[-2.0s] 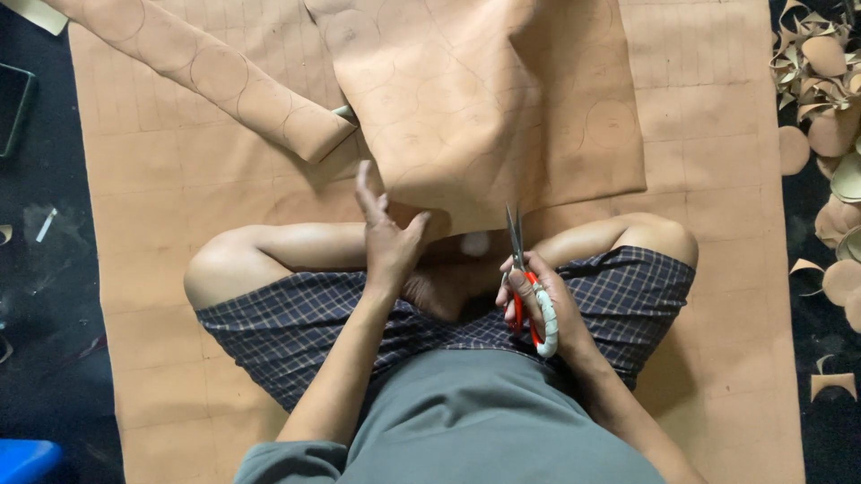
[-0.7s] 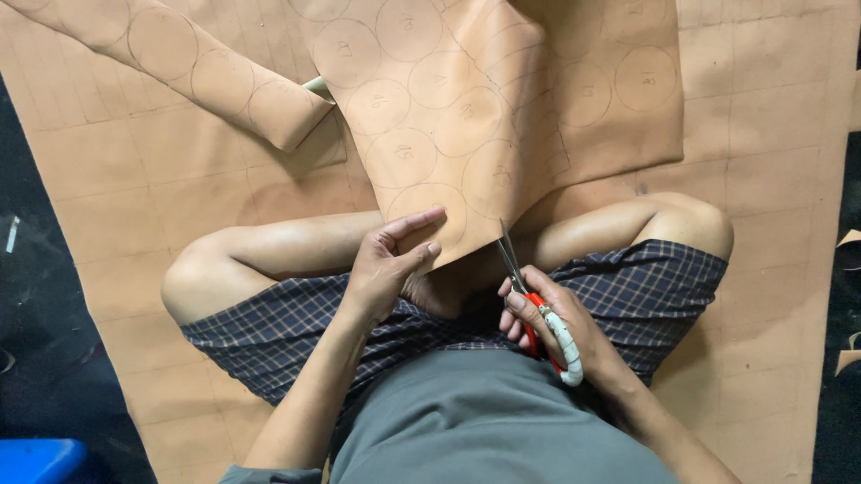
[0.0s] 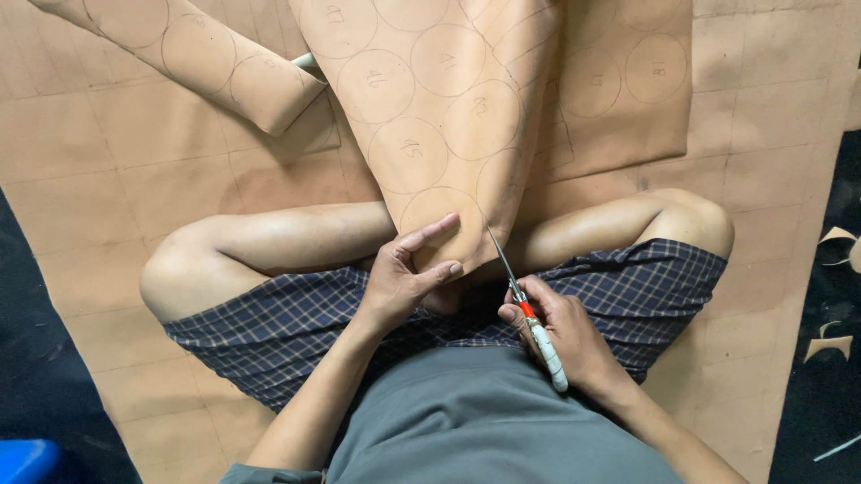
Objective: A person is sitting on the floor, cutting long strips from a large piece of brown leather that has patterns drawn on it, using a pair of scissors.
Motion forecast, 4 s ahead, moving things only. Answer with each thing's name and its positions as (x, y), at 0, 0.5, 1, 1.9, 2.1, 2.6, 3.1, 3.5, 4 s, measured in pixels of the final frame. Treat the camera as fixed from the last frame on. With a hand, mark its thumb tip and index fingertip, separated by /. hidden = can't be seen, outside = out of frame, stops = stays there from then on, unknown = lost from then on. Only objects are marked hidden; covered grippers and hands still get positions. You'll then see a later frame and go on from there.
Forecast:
red-handled scissors with white wrap: (525, 307) (513, 293) (510, 291) (513, 287) (513, 289) (500, 278) (484, 252) (480, 245) (470, 237)
large brown leather sheet with drawn patterns: (498, 114) (491, 111) (487, 109) (484, 110) (482, 111) (482, 111) (482, 112) (480, 108) (479, 105)
left hand: (461, 266)/(452, 212) (459, 267)/(449, 212) (455, 269)/(448, 213) (456, 275)/(450, 218) (453, 274)/(448, 219) (447, 285)/(441, 225) (446, 298)/(434, 229) (423, 234)/(414, 205) (432, 265)/(401, 189)
right hand: (501, 303)/(504, 303) (491, 294)/(490, 287) (487, 291)/(488, 290) (489, 288)/(492, 284) (487, 287)/(493, 285) (477, 274)/(484, 284) (460, 249)/(469, 267) (456, 243)/(460, 259) (447, 236)/(450, 239)

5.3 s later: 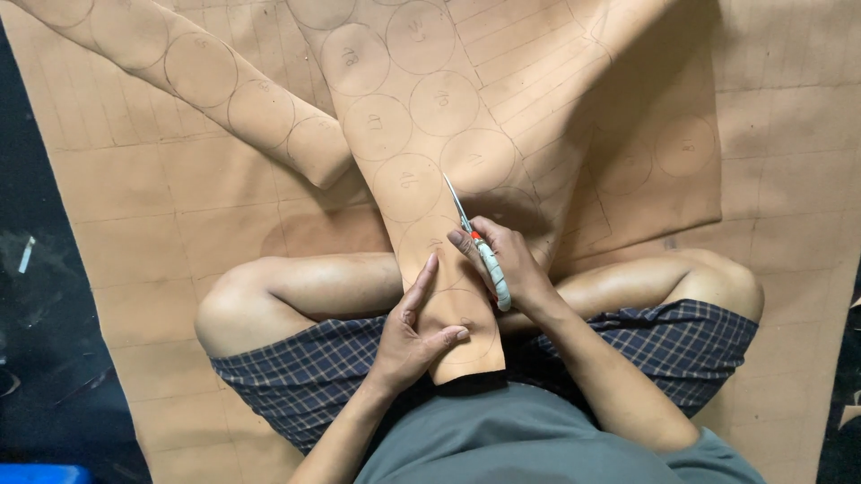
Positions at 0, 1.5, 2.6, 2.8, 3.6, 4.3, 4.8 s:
red-handled scissors with white wrap: (476, 238) (467, 192) (430, 165) (428, 164) (408, 145) (405, 114) (396, 93)
large brown leather sheet with drawn patterns: (525, 141) (526, 118) (504, 89) (503, 91) (502, 84) (496, 80) (491, 77)
left hand: (466, 330)/(432, 253) (397, 223)/(393, 192) (396, 176)/(376, 133) (395, 179)/(375, 133) (390, 186)/(368, 136) (392, 197)/(372, 142) (387, 198)/(366, 142)
right hand: (453, 231)/(464, 246) (444, 200)/(449, 211) (401, 160)/(417, 186) (401, 159)/(415, 186) (383, 133)/(401, 156) (377, 97)/(391, 121) (367, 74)/(387, 105)

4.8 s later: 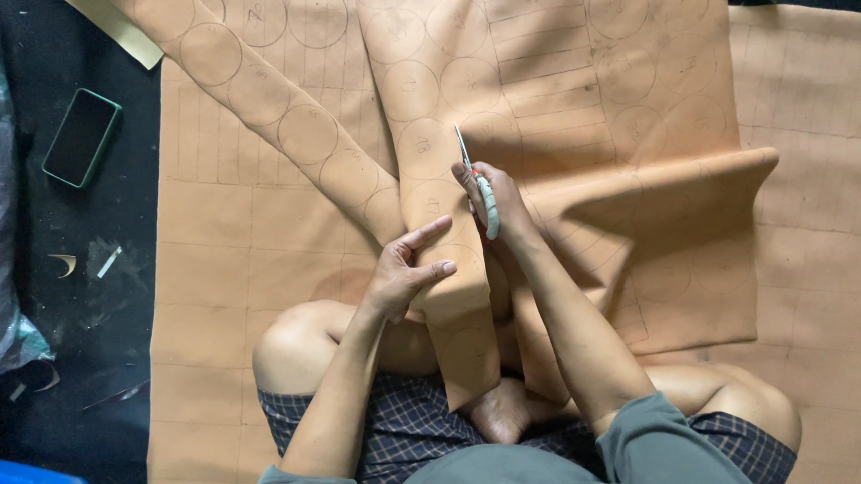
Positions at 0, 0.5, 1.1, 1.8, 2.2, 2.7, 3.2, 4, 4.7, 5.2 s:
red-handled scissors with white wrap: (475, 179) (466, 146) (457, 123) (488, 145) (541, 245) (538, 331) (540, 331) (524, 323) (511, 314) (490, 293)
large brown leather sheet with drawn patterns: (565, 181) (563, 182) (563, 173) (568, 162) (555, 133) (526, 181) (526, 186) (520, 196) (515, 200) (509, 194)
left hand: (460, 268)/(447, 217) (455, 271)/(437, 212) (453, 278)/(437, 219) (453, 244)/(447, 196) (461, 212)/(448, 186) (485, 311)/(467, 285) (472, 310)/(449, 274) (468, 317)/(439, 277) (470, 327)/(444, 285) (471, 331)/(442, 288)
right hand: (455, 161)/(464, 186) (444, 130)/(452, 160) (435, 111)/(450, 141) (463, 148)/(466, 156) (511, 252)/(508, 258) (516, 340)/(525, 335) (515, 336)/(523, 335) (501, 329)/(513, 337) (486, 311)/(498, 328) (465, 294)/(484, 308)

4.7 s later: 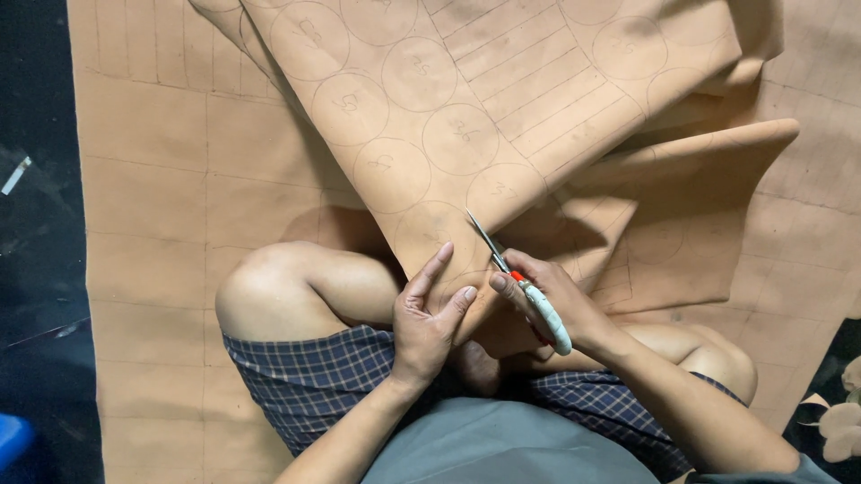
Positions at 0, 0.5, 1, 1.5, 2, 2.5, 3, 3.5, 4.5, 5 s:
red-handled scissors with white wrap: (517, 277) (498, 254) (476, 221) (474, 212) (454, 192) (504, 205) (484, 236) (474, 227) (459, 214) (442, 199)
large brown leather sheet with drawn patterns: (538, 148) (533, 141) (531, 139) (529, 142) (527, 136) (534, 125) (531, 130) (517, 128) stops
left hand: (471, 288)/(445, 240) (471, 292)/(442, 242) (477, 302)/(448, 249) (478, 307)/(450, 255) (479, 313)/(453, 259) (410, 196)/(389, 159) (438, 242)/(415, 206) (438, 245)/(405, 197) (446, 263)/(410, 212) (449, 272)/(413, 218)
right hand: (491, 272)/(499, 289) (470, 253)/(487, 268) (448, 224)/(477, 239) (443, 212)/(477, 228) (424, 186)/(462, 204) (473, 220)/(466, 218) (462, 241)/(475, 248) (448, 239)/(466, 239) (427, 219)/(453, 230) (414, 205)/(437, 220)

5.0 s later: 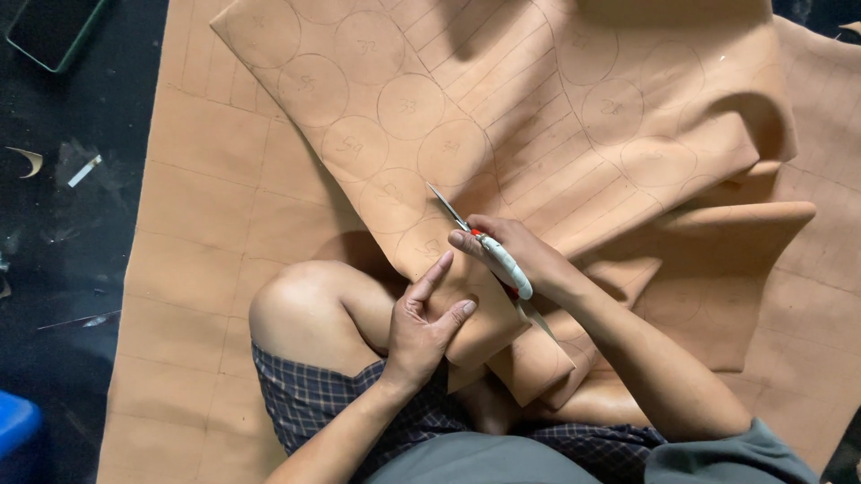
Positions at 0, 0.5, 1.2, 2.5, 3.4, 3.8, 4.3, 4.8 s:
red-handled scissors with white wrap: (478, 235) (467, 226) (444, 197) (540, 353) (521, 349) (510, 342) (489, 333) (510, 339)
large brown leather sheet with drawn patterns: (552, 181) (548, 182) (541, 177) (558, 213) (558, 219) (555, 217) (555, 218) (566, 226)
left hand: (477, 304)/(448, 250) (480, 305)/(452, 251) (475, 308)/(455, 254) (469, 362)/(455, 324) (472, 383)/(444, 329) (472, 388)/(445, 333) (473, 390)/(446, 335) (464, 384)/(428, 322)
right hand: (452, 238)/(470, 254) (436, 225)/(453, 240) (414, 200)/(455, 212) (514, 370)/(540, 366) (496, 368)/(533, 360) (486, 363)/(523, 354) (463, 350)/(500, 348) (493, 364)/(512, 344)

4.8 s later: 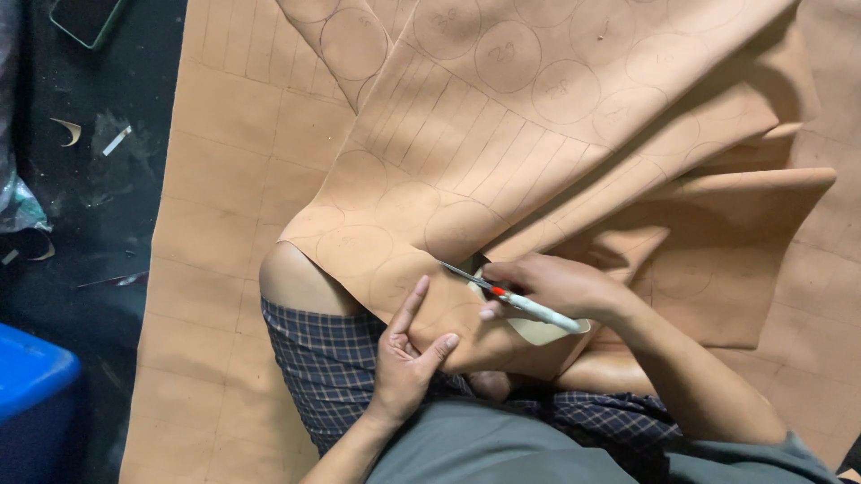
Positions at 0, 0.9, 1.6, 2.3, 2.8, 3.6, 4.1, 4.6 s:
red-handled scissors with white wrap: (502, 293) outside (571, 338) (548, 315) (542, 315) (541, 309) (537, 295) (526, 263)
large brown leather sheet with drawn patterns: (558, 181) (718, 210) (668, 223) (655, 218) (652, 220) (646, 221) (645, 225) (638, 225)
left hand: (456, 335)/(424, 277) (500, 263)/(510, 184) (515, 375)/(514, 309) (499, 307)/(500, 282) (498, 296)/(497, 240) (490, 304)/(482, 237) (486, 311)/(480, 245) (485, 319)/(482, 252)
right hand: (483, 315)/(504, 300) outside (546, 328)/(560, 352) (526, 311)/(524, 309) (523, 312)/(519, 314) (520, 305)/(518, 310) (513, 290)/(514, 304) (503, 260)/(503, 273)

